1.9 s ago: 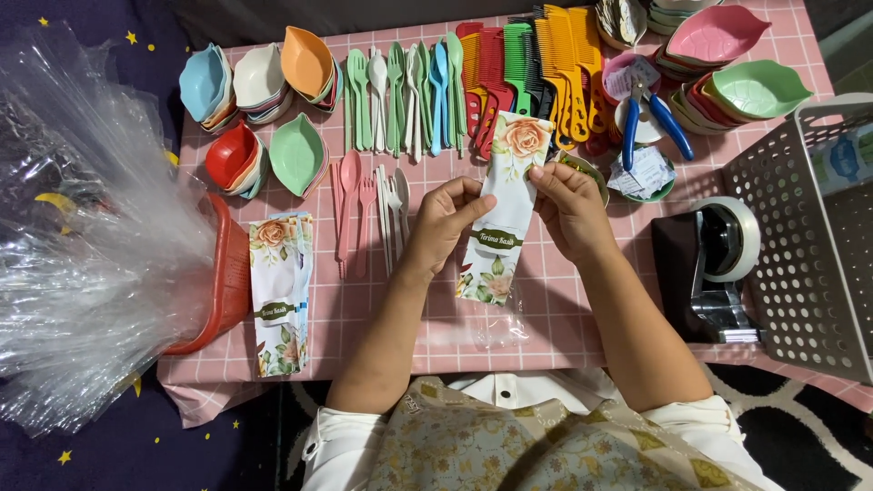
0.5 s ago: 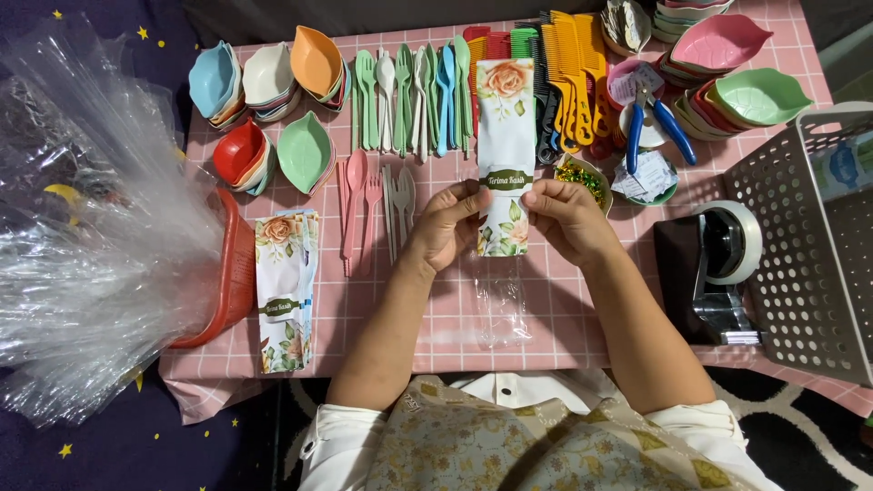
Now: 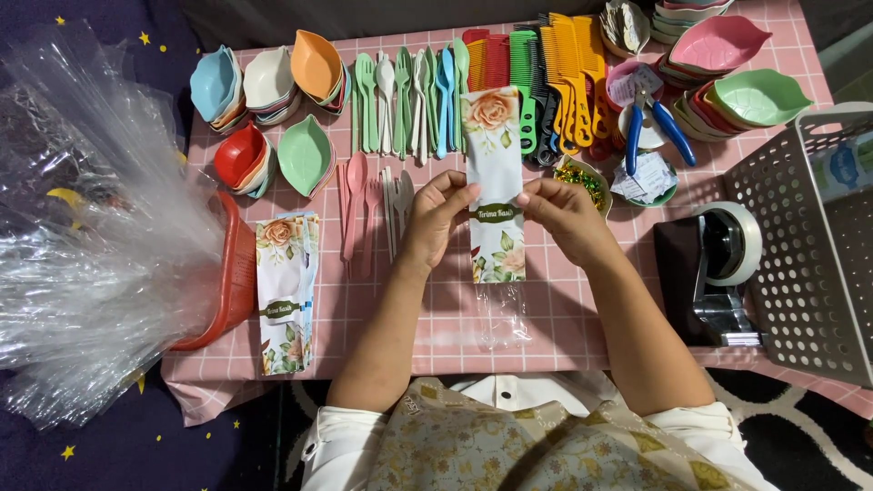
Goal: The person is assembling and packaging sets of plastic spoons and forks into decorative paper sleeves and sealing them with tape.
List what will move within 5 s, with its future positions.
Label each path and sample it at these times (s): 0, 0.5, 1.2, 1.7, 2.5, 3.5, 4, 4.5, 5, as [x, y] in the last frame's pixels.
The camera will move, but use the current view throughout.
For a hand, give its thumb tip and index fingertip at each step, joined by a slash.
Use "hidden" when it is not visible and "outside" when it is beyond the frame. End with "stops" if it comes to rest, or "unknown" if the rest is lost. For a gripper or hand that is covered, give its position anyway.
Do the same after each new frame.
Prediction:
floral paper sleeve: [495, 187] [508, 212] [510, 223] [520, 252] [518, 229] [620, 128] [624, 117] stops
clear plastic bag: [496, 280] [496, 280] [496, 280] [496, 280] [496, 280] [486, 259] [486, 264] [503, 220] [488, 253]
left hand: [478, 186]/[475, 187] [499, 188]/[492, 190] [484, 185]/[482, 195] [495, 190]/[495, 200] [509, 212]/[499, 215] [474, 210]/[465, 201] [479, 203]/[475, 199] [475, 184]/[484, 189] [496, 211]/[488, 189]
right hand: [514, 195]/[511, 198] [517, 190]/[522, 198] [525, 200]/[530, 208] [535, 184]/[531, 201] [545, 179]/[549, 197] [608, 150]/[614, 144] [611, 147]/[620, 145] stops

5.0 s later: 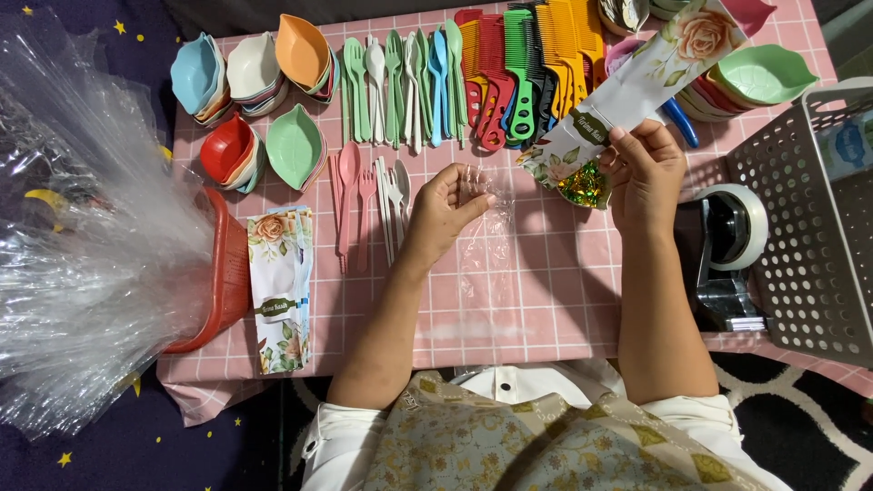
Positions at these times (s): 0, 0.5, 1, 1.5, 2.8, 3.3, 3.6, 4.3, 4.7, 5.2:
floral paper sleeve: [629, 97] [634, 90] [616, 95] [598, 103] [593, 109] [590, 113] [568, 123] [539, 154] [522, 162] [516, 175]
clear plastic bag: [487, 245] [499, 233] [512, 248] [501, 248] [486, 247] [481, 245] [499, 247] [493, 255] [488, 261] [484, 261]
left hand: [494, 201]/[485, 177] [504, 201]/[499, 196] [521, 219]/[520, 202] [514, 208]/[511, 194] [509, 203]/[504, 192] [507, 203]/[506, 194] [512, 202]/[509, 198] [516, 220]/[518, 210] [494, 184]/[522, 201] [470, 166]/[534, 202]
right hand: [616, 131]/[627, 129] [631, 122]/[637, 123] [615, 122]/[619, 123] [600, 129]/[607, 130] [593, 136]/[606, 137] [589, 143]/[602, 140] [567, 152]/[578, 145] [539, 181]/[552, 181] [526, 188]/[536, 186] [509, 197]/[516, 188]

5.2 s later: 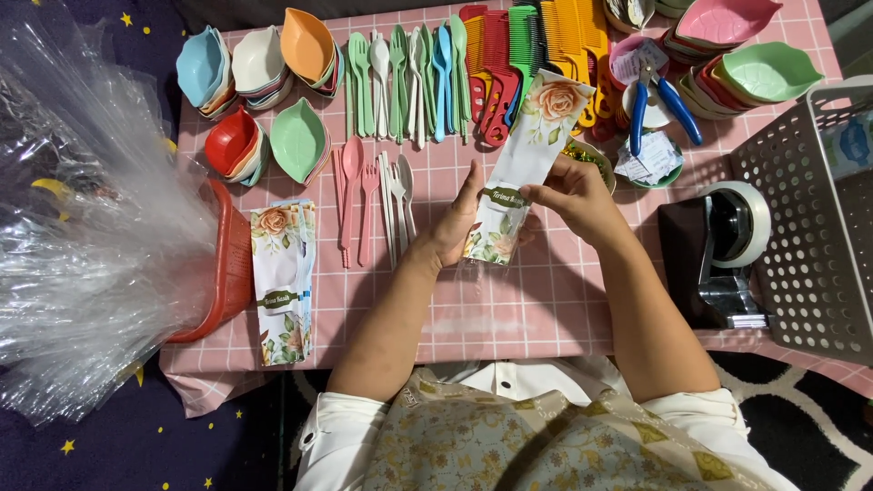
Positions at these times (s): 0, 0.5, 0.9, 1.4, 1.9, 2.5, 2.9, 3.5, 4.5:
floral paper sleeve: [520, 169] [511, 175] [483, 168] [466, 181] [442, 166] [422, 152] [431, 156] [440, 160] [440, 168]
clear plastic bag: [487, 255] [493, 236] [478, 203] [465, 198] [446, 198] [432, 181] [439, 187] [446, 192] [445, 197]
green plastic spoon: [461, 68] [461, 68] [461, 68] [461, 68] [461, 68] [461, 68] [453, 56] outside [428, 127]
left hand: [474, 160]/[538, 197] [473, 157]/[532, 192] [413, 142]/[424, 133] [420, 143]/[498, 157] [410, 137]/[475, 151] [387, 125]/[452, 135] [397, 126]/[462, 144] [405, 131]/[469, 151] [406, 134]/[468, 149]
right hand: [512, 192]/[519, 183] [539, 140]/[540, 147] [503, 131]/[505, 127] [481, 141]/[493, 131] [504, 57]/[499, 79] [466, 19]/[480, 15] [447, 20]/[468, 15] outside [459, 61]/[429, 55]

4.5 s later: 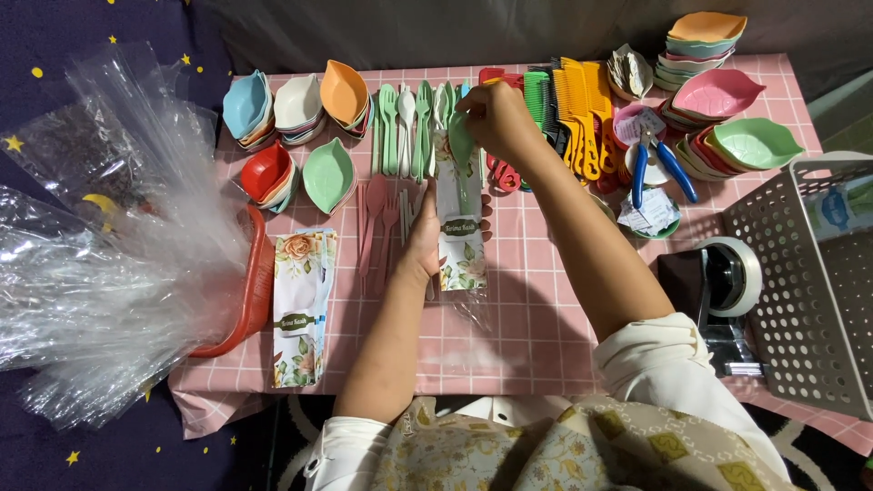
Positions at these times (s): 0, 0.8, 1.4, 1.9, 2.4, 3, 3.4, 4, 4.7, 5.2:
floral paper sleeve: [460, 210] [443, 203] [445, 201] [446, 203] [465, 213] [464, 211] [465, 198] [456, 195] [430, 189] [429, 193]
clear plastic bag: [462, 237] [446, 230] [448, 226] [449, 229] [467, 239] [466, 238] [470, 238] [460, 222] [436, 214] [435, 218]
green plastic spoon: [462, 177] [452, 205] [453, 191] [453, 197] [473, 221] [468, 224] [471, 214] [464, 207] [434, 190] [433, 194]
green plastic fork: hidden [476, 136] [477, 140] [495, 92] [469, 111] [457, 171] [465, 196] [454, 201] [429, 201] [429, 202]
left hand: [431, 179]/[486, 195] [413, 174]/[470, 188] [416, 171]/[472, 192] [418, 172]/[473, 193] [438, 180]/[494, 204] [437, 182]/[488, 201] [436, 164]/[490, 184] [428, 162]/[483, 185] [401, 159]/[458, 177] [401, 161]/[454, 178]
right hand: [483, 120]/[456, 113] [466, 99]/[465, 94] [463, 101]/[490, 104] [514, 46]/[505, 40] [499, 50]/[484, 43] [465, 105]/[460, 101] [460, 123]/[453, 123] [451, 146]/[444, 142] [488, 112]/[493, 106] [480, 121]/[497, 101]

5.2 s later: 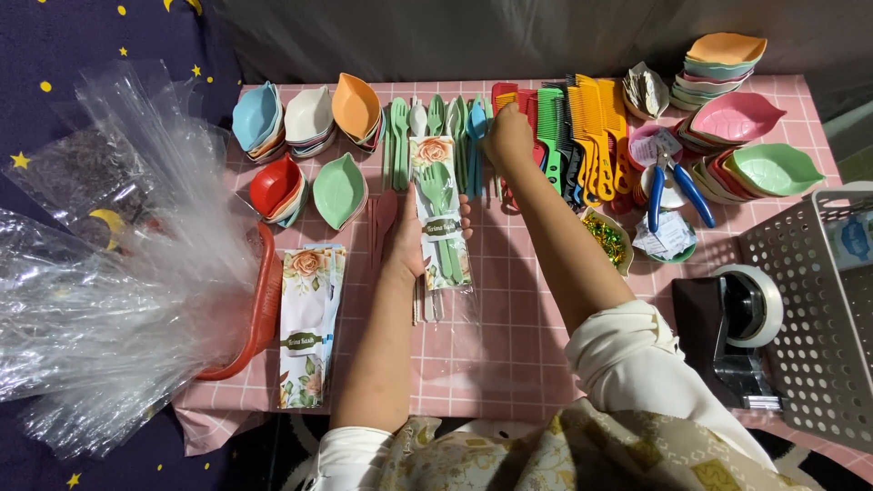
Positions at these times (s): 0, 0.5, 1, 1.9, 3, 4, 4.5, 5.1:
floral paper sleeve: [439, 213] [440, 216] [442, 222] [493, 235] [486, 233] [480, 234] [491, 244] [498, 270]
clear plastic bag: [445, 237] [446, 244] [446, 249] [487, 256] [480, 258] [479, 252] [489, 257] [498, 274]
green plastic spoon: [449, 222] [450, 226] [454, 230] [496, 245] [492, 245] [486, 245] [497, 256] [506, 282]
green plastic fork: [439, 221] [441, 224] [443, 230] [491, 246] [485, 249] [480, 248] [491, 261] [499, 284]
pair of green chopsticks: [490, 150] [499, 149] [505, 182] [573, 148] [493, 188] [474, 241] [487, 257] [496, 285]
left hand: [412, 180]/[465, 197] [417, 183]/[471, 200] [415, 192]/[470, 209] [477, 200]/[521, 225] [468, 197]/[515, 223] [458, 193]/[507, 218] [465, 188]/[524, 217] [473, 171]/[535, 202]
right hand: [491, 138]/[509, 118] [493, 149]/[489, 144] [501, 170]/[506, 137] [589, 100]/[614, 70] [489, 152]/[482, 132] [469, 199]/[461, 172] [500, 162]/[484, 155] [511, 183]/[500, 182]

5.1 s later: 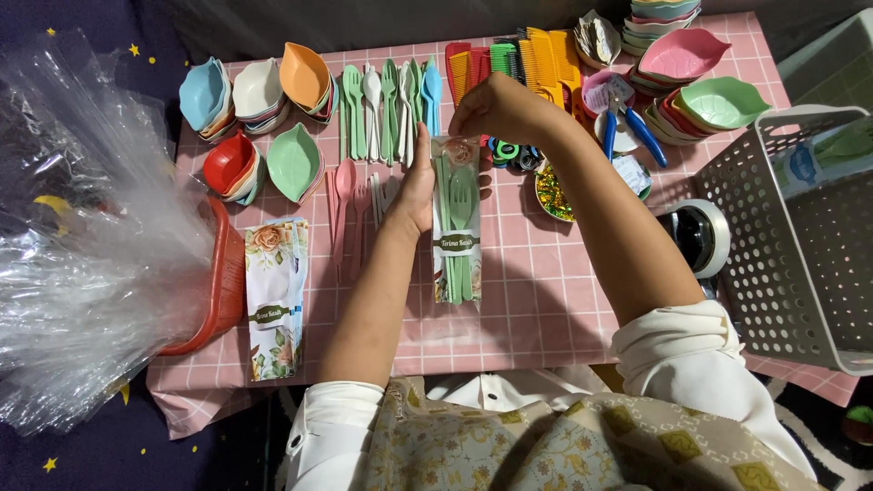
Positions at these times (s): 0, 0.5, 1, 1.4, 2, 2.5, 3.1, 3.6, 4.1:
floral paper sleeve: [457, 222] [458, 201] [461, 177] [477, 164] [484, 166] [491, 162] [494, 165] stops
clear plastic bag: [457, 226] [458, 204] [461, 171] [477, 147] [484, 154] [494, 152] [496, 154] [499, 161] [499, 166]
green plastic spoon: [465, 233] [466, 214] [466, 188] [481, 171] [488, 171] [492, 170] [498, 169] [503, 171] [503, 176]
green plastic fork: [458, 236] [460, 216] [461, 190] [475, 172] [483, 172] [487, 171] [493, 170] [497, 172] [497, 178]
pair of green chopsticks: [446, 229] [446, 207] [450, 182] [466, 166] [473, 168] hidden hidden hidden [488, 172]
left hand: [420, 121]/[487, 150] [411, 88]/[476, 100] [477, 163]/[472, 151] [494, 159]/[500, 140] [467, 150]/[469, 129] [483, 155]/[483, 126] [477, 137]/[480, 129] [497, 174]/[492, 145] [494, 167]/[495, 152]
right hand: [462, 133]/[451, 132] [458, 108]/[455, 108] [466, 63]/[473, 54] [499, 98]/[493, 89] [492, 122]/[504, 99] [495, 134]/[505, 100] [511, 128]/[505, 119] [532, 125]/[527, 113] [526, 130]/[518, 139]

